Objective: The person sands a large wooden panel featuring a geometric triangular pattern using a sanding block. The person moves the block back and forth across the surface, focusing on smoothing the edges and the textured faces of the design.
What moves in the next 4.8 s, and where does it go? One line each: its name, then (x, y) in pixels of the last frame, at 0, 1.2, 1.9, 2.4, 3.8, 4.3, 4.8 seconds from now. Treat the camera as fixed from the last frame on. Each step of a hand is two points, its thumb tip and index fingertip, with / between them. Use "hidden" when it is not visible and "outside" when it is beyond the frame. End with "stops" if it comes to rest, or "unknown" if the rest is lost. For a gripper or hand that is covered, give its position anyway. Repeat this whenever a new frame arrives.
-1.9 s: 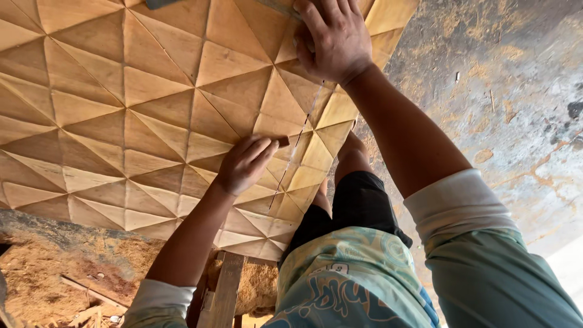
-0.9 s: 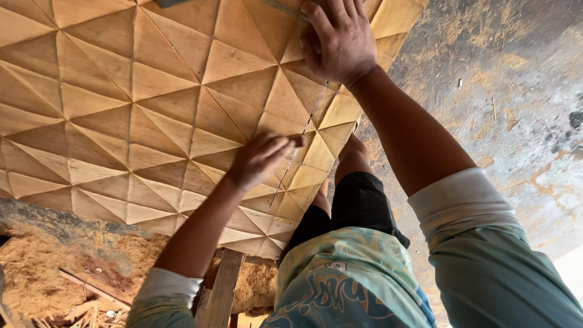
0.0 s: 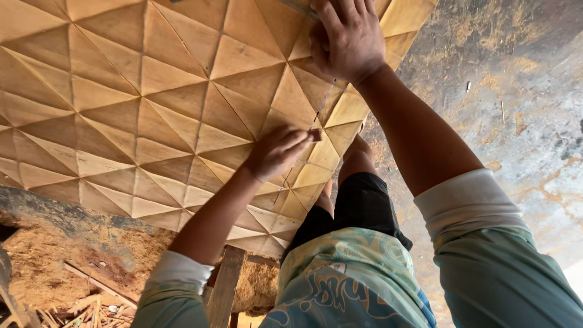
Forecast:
small reddish-brown sanding block: (313, 136) (289, 152) (305, 150) (305, 150) (305, 143) (295, 139) (279, 141)
left hand: (295, 146)/(298, 142) (288, 156)/(291, 154) (305, 159)/(305, 148) (301, 169)/(300, 155) (297, 166)/(310, 143) (285, 160)/(302, 146) (277, 156)/(296, 145)

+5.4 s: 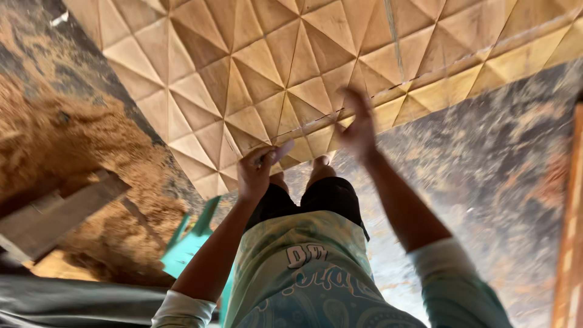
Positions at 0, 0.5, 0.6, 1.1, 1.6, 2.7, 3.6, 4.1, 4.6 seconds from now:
small reddish-brown sanding block: (283, 149) (356, 152) (374, 144) (352, 120) hidden hidden (337, 114) hidden hidden
left hand: (274, 155)/(275, 148) (314, 161)/(301, 135) (316, 158)/(307, 127) (262, 115)/(237, 95) (326, 133)/(298, 114) (307, 132)/(285, 117) stops
right hand: (337, 118)/(345, 93) (365, 155)/(365, 149) (379, 146)/(381, 144) (359, 127)/(352, 116) (320, 104)/(308, 94) (323, 138)/(310, 100) (331, 103)/(322, 102) (332, 129)/(317, 103) (329, 148)/(312, 103)

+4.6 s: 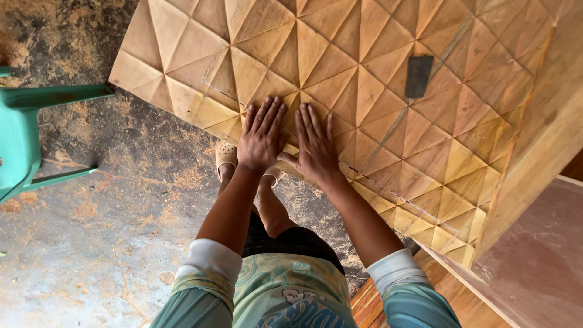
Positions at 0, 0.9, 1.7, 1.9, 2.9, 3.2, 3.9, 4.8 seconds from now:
left hand: (282, 133)/(282, 104) (283, 131)/(281, 103) (284, 132)/(281, 102) (284, 134)/(281, 102) (283, 132)/(281, 102) (284, 130)/(282, 100) (283, 133)/(283, 101) (239, 61)/(234, 23)
right hand: (280, 162)/(302, 119) (268, 152)/(296, 111) (270, 150)/(298, 112) (271, 150)/(297, 109) (270, 151)/(299, 115) (269, 146)/(302, 113) (267, 136)/(307, 116) (268, 130)/(310, 118)

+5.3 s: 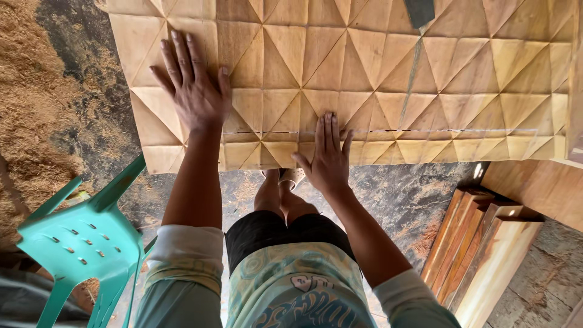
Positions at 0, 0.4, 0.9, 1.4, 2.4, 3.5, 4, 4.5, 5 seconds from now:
small reddish-brown sanding block: hidden hidden hidden hidden hidden (319, 109) (337, 125) (332, 119) (331, 123)
left hand: (222, 63)/(186, 34) (220, 60)/(183, 30) (223, 52)/(181, 21) stops
right hand: (292, 141)/(323, 107) (291, 142)/(322, 107) (291, 138)/(324, 104) (292, 143)/(324, 108) (295, 136)/(329, 104) (319, 118)/(330, 112) (332, 121)/(341, 124) (328, 116)/(333, 122) (331, 123)/(338, 137)

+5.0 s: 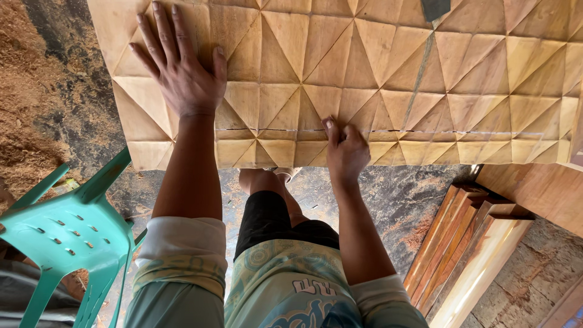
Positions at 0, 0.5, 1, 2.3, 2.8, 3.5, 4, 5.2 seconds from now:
small reddish-brown sanding block: (332, 122) (331, 112) (330, 102) hidden hidden hidden hidden hidden
right hand: (331, 122)/(338, 137) (330, 113)/(334, 124) (333, 111)/(334, 128) (332, 110)/(332, 120) (334, 108)/(334, 121) (333, 104)/(335, 118) (312, 96)/(326, 103) (308, 85)/(333, 93)

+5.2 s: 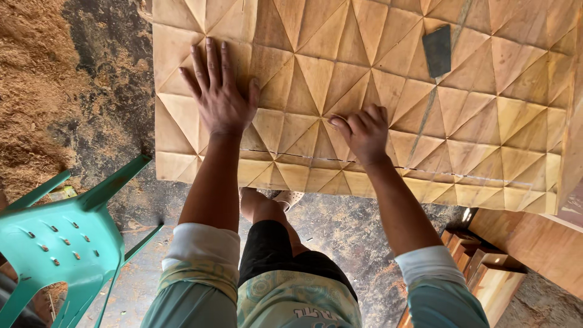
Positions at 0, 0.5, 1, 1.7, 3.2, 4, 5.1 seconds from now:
right hand: (329, 118)/(351, 128) (328, 116)/(350, 126) (330, 123)/(348, 131) (340, 125)/(351, 140) (348, 134)/(350, 145) (333, 129)/(342, 144) (333, 126)/(341, 142)

